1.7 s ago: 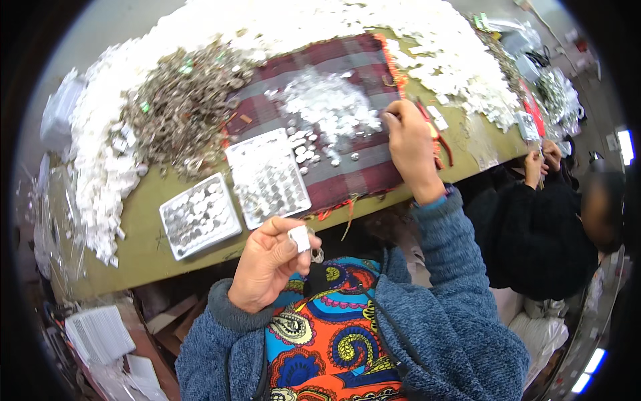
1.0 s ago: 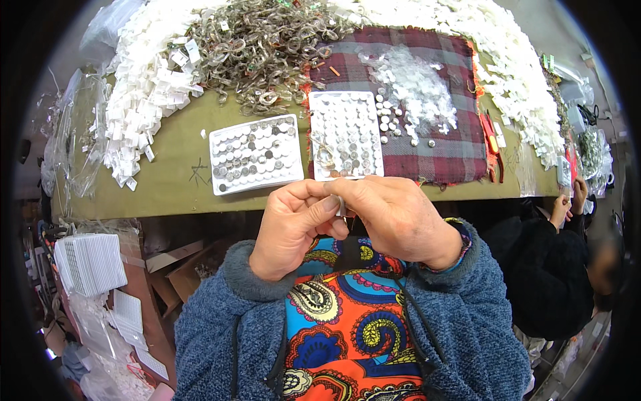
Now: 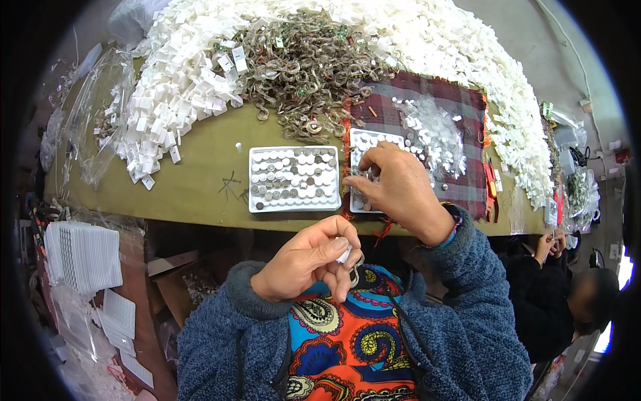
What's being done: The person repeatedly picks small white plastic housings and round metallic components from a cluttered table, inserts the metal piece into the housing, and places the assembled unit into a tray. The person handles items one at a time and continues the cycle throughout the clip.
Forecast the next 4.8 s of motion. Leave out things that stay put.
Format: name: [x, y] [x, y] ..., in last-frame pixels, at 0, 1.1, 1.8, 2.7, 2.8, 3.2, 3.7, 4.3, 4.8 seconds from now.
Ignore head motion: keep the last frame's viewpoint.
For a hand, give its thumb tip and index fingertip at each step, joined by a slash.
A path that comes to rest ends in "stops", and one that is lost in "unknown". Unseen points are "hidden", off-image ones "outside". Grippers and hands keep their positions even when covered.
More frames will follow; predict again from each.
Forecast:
coiled wire with small circuit board: [361, 180] [346, 227] [344, 213] [372, 217] [371, 218] [367, 218] [373, 256] [376, 262] [342, 223]
white hinged plastic housing: hidden hidden hidden hidden hidden [141, 146] [353, 211] [343, 217] [334, 214]
small white plastic housing: hidden hidden [301, 225] hidden hidden hidden [314, 218] [307, 224] [306, 225]
left hand: [340, 238]/[354, 244] [337, 232]/[340, 222] [327, 221]/[330, 218] [164, 145]/[151, 143] [166, 145]/[152, 142] [159, 138]/[149, 128] [340, 223]/[341, 205] [333, 227]/[333, 216] [330, 224]/[334, 208]
right hand: [352, 181]/[368, 173] [351, 231]/[343, 220] [355, 219]/[342, 198] [380, 214]/[379, 209] [377, 217]/[377, 210] [371, 217]/[368, 209] [363, 224]/[360, 216] [356, 225]/[351, 222] [351, 231]/[352, 218]

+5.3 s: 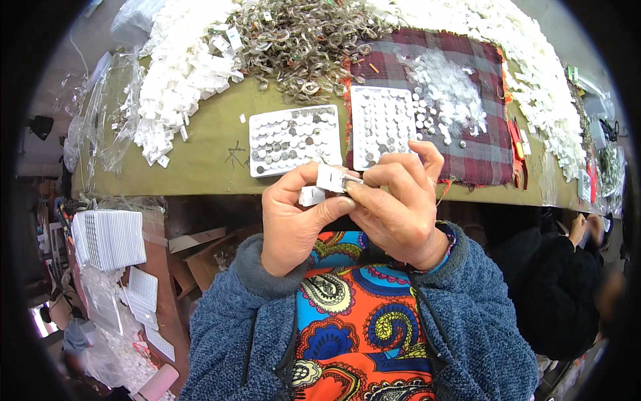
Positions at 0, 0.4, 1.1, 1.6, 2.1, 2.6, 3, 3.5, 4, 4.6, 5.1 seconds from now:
coiled wire with small circuit board: [353, 180] [348, 189] [367, 234] [380, 230] [390, 227] [387, 220] [384, 214] [381, 206] [374, 231] [361, 241] [362, 228]
white hinged plastic housing: [335, 179] [315, 178] [322, 185] [376, 184] [396, 201] [391, 197] [381, 193] [367, 193] [372, 202] [356, 210] [335, 186]
small white plastic housing: [311, 195] [298, 199] [303, 205] hidden hidden hidden hidden [342, 228] hidden hidden hidden
silver button cell battery: hidden hidden hidden hidden hidden hidden [418, 121] [419, 124] [371, 217] [357, 221] hidden
left hand: [346, 197]/[343, 176] [329, 189]/[320, 177] [333, 196]/[333, 181] [364, 199]/[372, 191] [387, 213]/[395, 202] [384, 208]/[391, 199] [375, 202]/[382, 193] [355, 196]/[368, 186] [360, 216]/[376, 201] [344, 222]/[365, 206] [333, 202]/[350, 189]
right hand: [356, 200]/[356, 183] [355, 202]/[350, 168] [353, 201]/[352, 202] [376, 203]/[389, 199] [446, 146]/[447, 140] [426, 132]/[426, 125] [423, 128]/[423, 118] [420, 129]/[424, 125] [383, 223]/[380, 217] [370, 224]/[365, 214] [350, 237]/[333, 209]

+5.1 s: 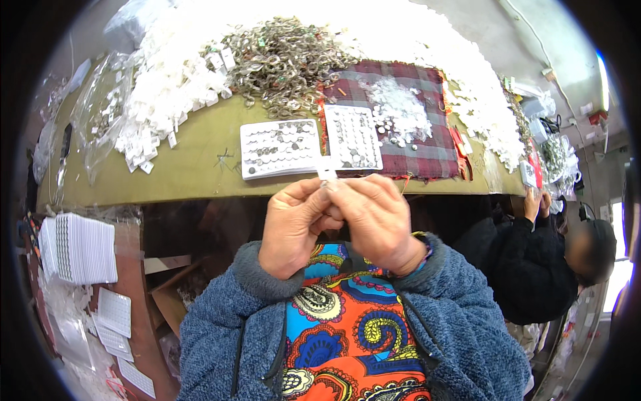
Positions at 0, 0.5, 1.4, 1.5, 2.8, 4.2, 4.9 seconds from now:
coiled wire with small circuit board: [351, 207] [348, 199] hidden hidden [409, 198] [418, 182] hidden
white hinged plastic housing: [327, 172] [324, 182] [352, 164] [353, 164] [408, 177] [408, 182] [382, 165]
silver button cell battery: hidden [386, 126] [359, 165] [358, 165] hidden hidden hidden
left hand: [324, 188]/[335, 180] [323, 188]/[336, 179] [341, 168]/[353, 165] [341, 168]/[353, 166] [402, 168]/[406, 179] [403, 170]/[407, 176] [372, 161]/[382, 158]
right hand: [342, 213]/[334, 182] [390, 134]/[390, 126] [370, 165]/[370, 163] [367, 166]/[369, 161] [408, 178]/[410, 167] [431, 162]/[432, 154] [398, 173]/[395, 147]

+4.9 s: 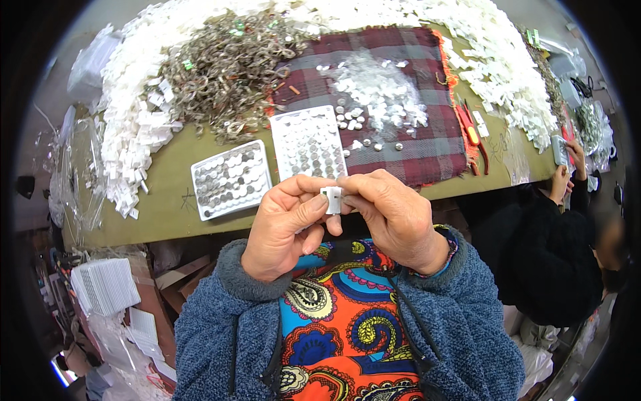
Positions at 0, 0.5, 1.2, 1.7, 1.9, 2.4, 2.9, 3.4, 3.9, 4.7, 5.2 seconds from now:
white hinged plastic housing: [332, 199] [302, 198] hidden hidden hidden hidden hidden hidden hidden hidden hidden
small white plastic housing: hidden hidden [196, 240] [210, 232] [221, 224] [241, 216] [183, 205] [149, 198] [158, 200] [226, 205] [225, 214]
coiled wire with small circuit board: hidden hidden hidden [263, 90] [277, 86] [267, 189] [260, 220] [293, 167] [274, 187] [253, 189] [249, 202]
white hinged plastic housing: hidden hidden hidden hidden hidden hidden hidden hidden [165, 174] [237, 192] [234, 194]
left hand: [317, 197]/[335, 186] [292, 198]/[303, 186] [191, 200]/[207, 206] [204, 193]/[219, 198] [215, 183]/[236, 181] [241, 176]/[257, 179] [272, 222]/[280, 224] [156, 184]/[153, 187] [169, 184]/[167, 188] [236, 201]/[245, 182] [248, 206]/[248, 194]
right hand: [359, 203]/[342, 179] [324, 194]/[316, 191] [268, 147]/[263, 138] [264, 79]/[265, 78] [278, 78]/[287, 78] [277, 196]/[285, 193] [261, 213]/[251, 210] [297, 158]/[299, 160] [281, 188]/[275, 183] [256, 196]/[249, 181] [255, 202]/[258, 201]

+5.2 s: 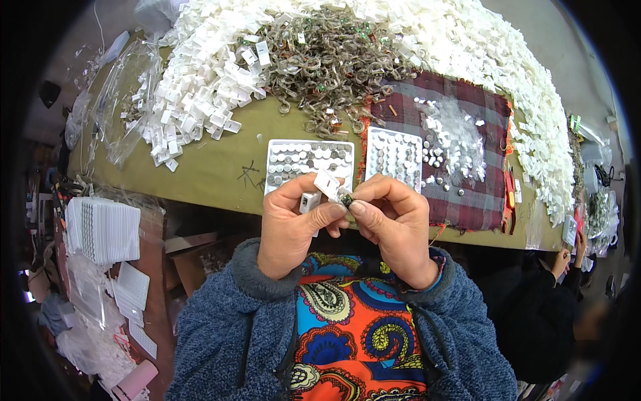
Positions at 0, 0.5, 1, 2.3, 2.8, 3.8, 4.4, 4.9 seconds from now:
small white plastic housing: [309, 203] [313, 210] [314, 207] [340, 249] [369, 226] [376, 219] [374, 220] [373, 213]
white hinged plastic housing: [330, 186] [338, 197] [339, 191] [358, 209] [397, 220] [404, 219] [401, 219] [401, 208]
left hand: [340, 203]/[339, 191] [330, 202]/[334, 200] [338, 204]/[338, 195] [350, 209]/[366, 200] [386, 234]/[389, 223] [394, 233]/[398, 224] [392, 233]/[397, 222] [392, 219]/[398, 210]
right hand: [355, 203]/[355, 203] [354, 209]/[354, 210] [349, 227]/[353, 205] [374, 235]/[375, 234] [408, 219]/[414, 213] [440, 142]/[439, 127] [446, 146]/[442, 133] [433, 146]/[433, 141]

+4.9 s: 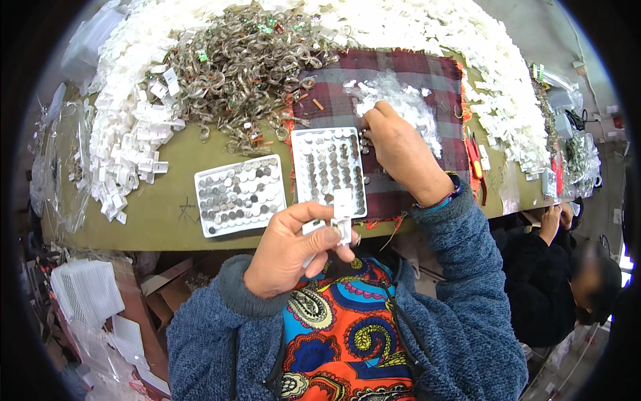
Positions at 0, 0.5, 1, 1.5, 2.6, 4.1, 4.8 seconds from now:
small white plastic housing: [312, 229] [310, 237] [304, 235] [310, 231] [296, 241] hidden [331, 249]
coiled wire with small circuit board: hidden [342, 248] [348, 246] [353, 244] [328, 248] hidden [368, 251]
white hinged plastic housing: [343, 216] [340, 214] [328, 212] [333, 224] [321, 217] [348, 242] [353, 246]
silver button cell battery: [365, 131] [338, 227] hidden hidden hidden hidden hidden
silver button cell battery: hidden hidden hidden [366, 143] [321, 233] hidden hidden
left hand: [334, 230]/[340, 218] [326, 229]/[336, 215] [324, 230]/[328, 218] [332, 235]/[338, 227] [314, 234]/[321, 224] [329, 224]/[346, 235] [344, 239]/[356, 229]
right hand: [374, 132]/[372, 126] [348, 236]/[342, 226] [343, 244]/[337, 233] [376, 146]/[376, 136] [323, 265]/[326, 237] [348, 258]/[353, 240] [418, 188]/[421, 178]

